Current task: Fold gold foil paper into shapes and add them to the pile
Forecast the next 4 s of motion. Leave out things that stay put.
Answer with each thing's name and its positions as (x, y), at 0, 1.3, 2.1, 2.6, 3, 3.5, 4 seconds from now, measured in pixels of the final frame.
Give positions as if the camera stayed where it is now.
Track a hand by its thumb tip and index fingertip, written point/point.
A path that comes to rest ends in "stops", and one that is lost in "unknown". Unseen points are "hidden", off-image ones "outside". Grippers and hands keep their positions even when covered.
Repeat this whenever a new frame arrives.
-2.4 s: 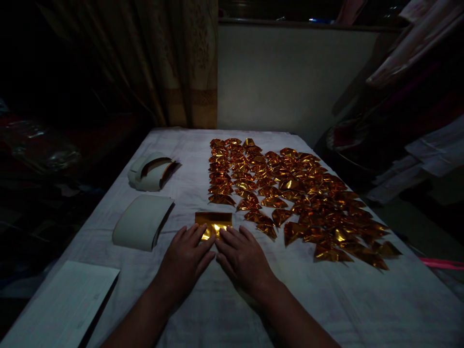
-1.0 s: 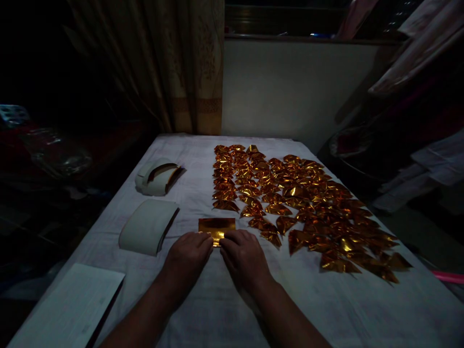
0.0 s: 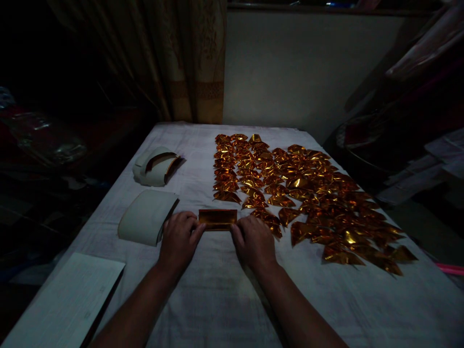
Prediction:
left hand: (202, 223)/(199, 231) (218, 236)/(225, 228) (203, 238)/(205, 231) (203, 239)/(207, 231) (202, 237)/(206, 230) (217, 243)/(223, 230) (205, 223)/(198, 221)
right hand: (235, 224)/(237, 229) (235, 224)/(237, 227) (234, 224)/(237, 226) (206, 252)/(205, 227) (225, 247)/(229, 223) stops

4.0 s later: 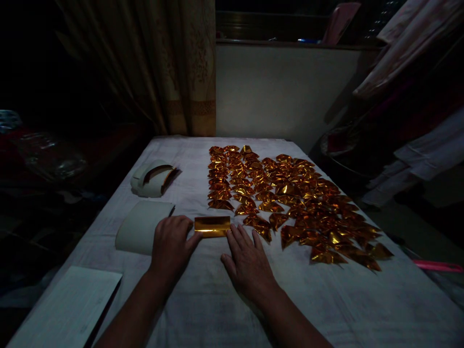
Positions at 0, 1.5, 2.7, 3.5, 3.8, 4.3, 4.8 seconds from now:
gold foil paper sheet: (212, 227) (210, 246) (216, 237) (213, 242) (214, 237) stops
left hand: (200, 231)/(194, 229) (196, 231)/(191, 207) (220, 253)/(220, 249) (199, 254)/(207, 251) (200, 248)/(199, 252) (198, 243)/(203, 233) (219, 270)/(223, 251)
right hand: (222, 254)/(225, 231) (229, 250)/(221, 232) (224, 252)/(221, 253) (230, 252)/(224, 248) (232, 249)/(227, 248) (230, 244)/(234, 250) (231, 243)/(233, 249)

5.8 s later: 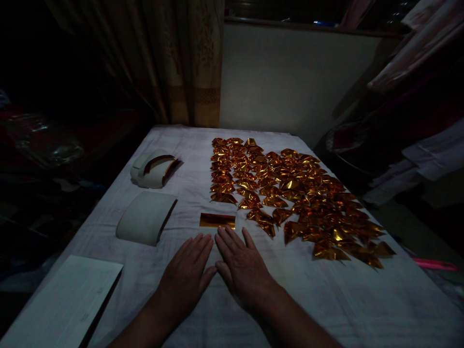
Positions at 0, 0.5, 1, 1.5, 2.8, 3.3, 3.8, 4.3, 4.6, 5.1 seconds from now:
gold foil paper sheet: (217, 227) (217, 229) (217, 228) (218, 228) (218, 231) (218, 234) (219, 245) (221, 242) stops
left hand: (213, 266)/(215, 242) (206, 262)/(205, 241) (215, 266)/(219, 243) (203, 244)/(203, 246) (205, 241)/(204, 236) (200, 244)/(212, 234) (206, 234)/(202, 215) (206, 237)/(209, 218) (221, 260)/(225, 240) (222, 270)/(225, 240)
right hand: (215, 262)/(212, 237) (227, 264)/(228, 236) (229, 264)/(227, 237) (228, 264)/(228, 236) (239, 252)/(240, 226) (240, 249)/(235, 236) (242, 241)/(234, 240) (240, 236)/(234, 235) (241, 236)/(238, 225) (243, 257)/(230, 246)

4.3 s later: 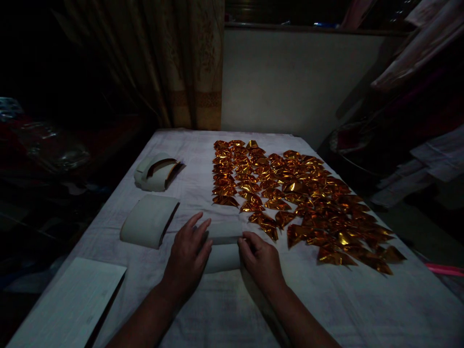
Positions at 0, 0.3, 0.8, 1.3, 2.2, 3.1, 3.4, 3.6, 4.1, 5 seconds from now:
gold foil paper sheet: (223, 246) (226, 245) (226, 245) (225, 243) (220, 238) (219, 238) (219, 238) (220, 239) (217, 237) (220, 240)
left hand: (208, 240)/(211, 221) (223, 263)/(227, 243) (224, 273)/(227, 243) (216, 255)/(219, 258) (229, 266)/(238, 251) (229, 265)/(237, 252) (228, 266)/(236, 250) (217, 265)/(225, 250) (213, 267)/(224, 249) (217, 273)/(226, 253)
right hand: (242, 239)/(237, 238) (244, 240)/(240, 228) (245, 261)/(232, 249) (238, 256)/(231, 253) (239, 242)/(238, 245) (239, 247)/(231, 239) (232, 263)/(228, 240) (231, 268)/(229, 241) (219, 276)/(217, 244) (229, 275)/(231, 243)

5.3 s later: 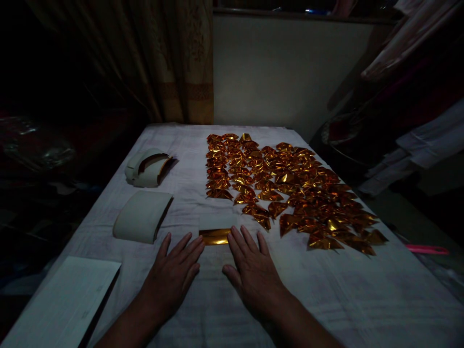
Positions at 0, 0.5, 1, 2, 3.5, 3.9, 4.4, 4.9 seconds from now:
gold foil paper sheet: (215, 231) (216, 229) (217, 230) (212, 222) (215, 222) stops
left hand: (196, 265)/(206, 244) (196, 264)/(207, 243) (201, 255)/(206, 245) (202, 254)/(211, 244) (206, 241)/(212, 235) (211, 242)/(215, 238) (205, 237)/(207, 239) (205, 233)/(204, 237)
right hand: (223, 266)/(225, 236) (204, 278)/(202, 240) (225, 268)/(226, 237) (220, 243)/(218, 223) (222, 238)/(216, 225) (217, 240)/(214, 237) (216, 236)/(216, 237) (216, 231)/(218, 235)

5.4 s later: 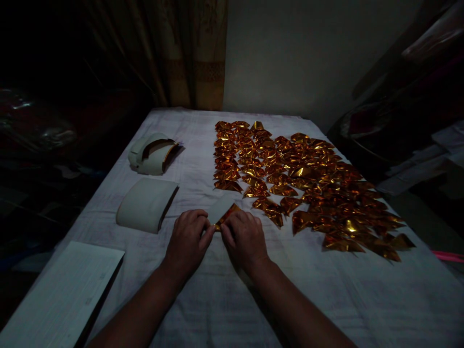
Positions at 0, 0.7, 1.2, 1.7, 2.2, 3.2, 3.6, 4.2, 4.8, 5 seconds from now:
left hand: (212, 226)/(209, 232) (212, 226)/(208, 232) (211, 227)/(208, 231) (210, 227)/(209, 231) (210, 228)/(210, 229) (206, 226)/(206, 226) (214, 228)/(210, 225) (217, 221)/(215, 220) (213, 219)/(215, 220) (221, 228)/(225, 224)

